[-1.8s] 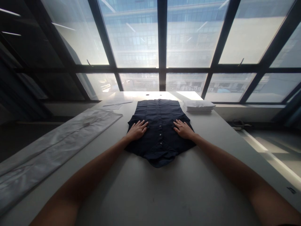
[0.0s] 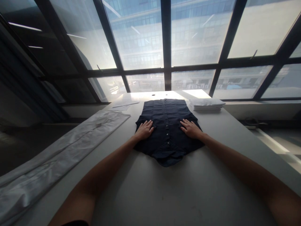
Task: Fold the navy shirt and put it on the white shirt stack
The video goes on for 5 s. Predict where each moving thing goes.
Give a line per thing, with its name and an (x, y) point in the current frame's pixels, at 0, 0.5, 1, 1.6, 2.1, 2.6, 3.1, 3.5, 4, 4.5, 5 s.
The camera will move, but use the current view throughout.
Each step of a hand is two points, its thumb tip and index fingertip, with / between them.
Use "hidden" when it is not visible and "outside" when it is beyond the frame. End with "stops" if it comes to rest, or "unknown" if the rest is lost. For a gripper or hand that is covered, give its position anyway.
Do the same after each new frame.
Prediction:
left hand: (153, 128)/(154, 122) (154, 128)/(153, 122) (153, 128)/(153, 122) (154, 128)/(153, 122) (154, 128)/(153, 122) (153, 139)/(157, 132) (157, 164)/(164, 151) (159, 153)/(152, 156) (158, 147)/(157, 143) (161, 145)/(167, 138) (166, 155)/(168, 140)
right hand: (181, 128)/(180, 122) (181, 127)/(180, 122) (181, 127)/(180, 122) (181, 127)/(180, 122) (181, 128)/(180, 122) (183, 134)/(180, 127) (185, 159)/(177, 150) (180, 153)/(185, 153) (181, 147)/(186, 151) (180, 142)/(173, 138) (170, 156)/(167, 142)

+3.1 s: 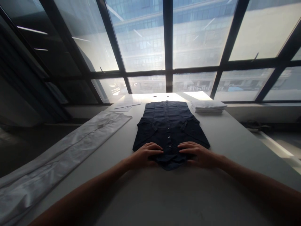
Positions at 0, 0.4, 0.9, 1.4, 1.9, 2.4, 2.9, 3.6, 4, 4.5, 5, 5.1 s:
left hand: (159, 166)/(165, 153) (161, 155)/(154, 157) (160, 148)/(159, 144) (163, 147)/(169, 140) (167, 157)/(170, 141) (161, 160)/(165, 143) (161, 160)/(165, 143) (162, 159)/(165, 144) (162, 153)/(165, 144) (180, 137)/(185, 127) (184, 134)/(185, 128) (182, 132)/(184, 125)
right hand: (187, 161)/(179, 152) (182, 155)/(187, 155) (183, 149)/(188, 153) (182, 144)/(175, 139) (172, 158)/(169, 143) (181, 159)/(176, 144) (183, 157)/(177, 144) (185, 152)/(179, 143) (205, 130)/(205, 126) (197, 126)/(199, 126) (193, 122)/(191, 117) (190, 122)/(189, 116)

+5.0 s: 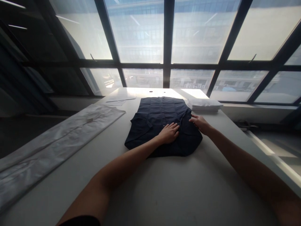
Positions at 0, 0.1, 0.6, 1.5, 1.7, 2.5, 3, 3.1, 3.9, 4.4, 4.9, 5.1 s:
navy button-up shirt: (163, 124) (162, 125) (156, 126) (157, 130) (153, 139) (153, 138) (151, 142) (149, 144) (151, 128) stops
left hand: (179, 132)/(181, 126) (177, 130)/(179, 124) (164, 118)/(164, 112) (175, 140)/(175, 129) (171, 152)/(173, 139) (170, 160)/(173, 145) (161, 173)/(169, 154) (159, 176)/(168, 156) (161, 164)/(168, 148) (167, 138)/(169, 128) (159, 134)/(165, 126) (159, 133)/(165, 126)
right hand: (189, 121)/(187, 116) (186, 120)/(185, 114) (170, 126)/(167, 121) (173, 134)/(172, 127) (171, 141)/(168, 132) (176, 112)/(175, 109) (165, 130)/(162, 121) (164, 132)/(161, 123) (166, 121)/(166, 115) (166, 124)/(164, 119) (164, 132)/(161, 124) (160, 145)/(160, 134)

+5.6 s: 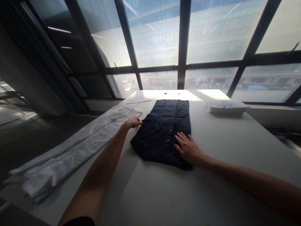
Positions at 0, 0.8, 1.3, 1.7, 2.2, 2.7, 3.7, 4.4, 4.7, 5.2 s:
navy button-up shirt: (166, 130) (167, 130) (171, 130) (173, 130) (190, 137) (191, 139) (191, 135) (188, 132) stops
left hand: (145, 123)/(141, 125) (151, 120)/(153, 115) (161, 124)/(165, 121) (168, 133)/(168, 125) (192, 165)/(192, 146) (173, 132)/(177, 126) (150, 122)/(147, 119) (194, 132)/(197, 127) (194, 133)/(196, 127) (201, 132)/(201, 126)

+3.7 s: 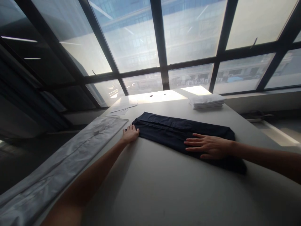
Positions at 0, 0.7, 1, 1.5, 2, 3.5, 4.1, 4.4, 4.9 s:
navy button-up shirt: (179, 135) (175, 132) (175, 132) (175, 132) hidden (164, 131) stops
left hand: (138, 128)/(135, 126) (182, 131)/(184, 125) (181, 132)/(183, 125) (187, 130)/(187, 124) (200, 127)/(201, 120) (184, 117)/(186, 121) (184, 125)/(180, 122) (186, 129)/(183, 118) (176, 124)/(177, 117)
right hand: (202, 157)/(188, 150) (183, 132)/(183, 124) (191, 131)/(194, 124) (227, 123)/(225, 122) unknown

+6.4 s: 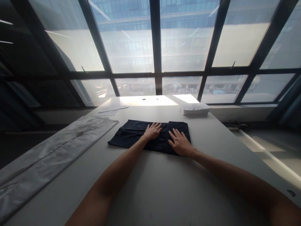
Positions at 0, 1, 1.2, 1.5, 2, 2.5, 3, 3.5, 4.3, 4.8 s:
navy button-up shirt: (153, 136) (151, 138) (152, 139) (153, 138) (158, 137) (162, 137) (162, 137) (162, 137) (165, 137) (158, 137)
left hand: (162, 129)/(163, 124) (118, 138)/(115, 139) (121, 136)/(118, 140) (124, 135)/(123, 135) unknown
right hand: (168, 141)/(169, 132) (173, 137)/(169, 130) (172, 137)/(168, 130) (172, 137)/(168, 130) (172, 137)/(168, 130) (172, 137)/(168, 130) (171, 142)/(165, 135) (167, 143)/(162, 135) (181, 129)/(183, 130) (166, 122)/(167, 118)

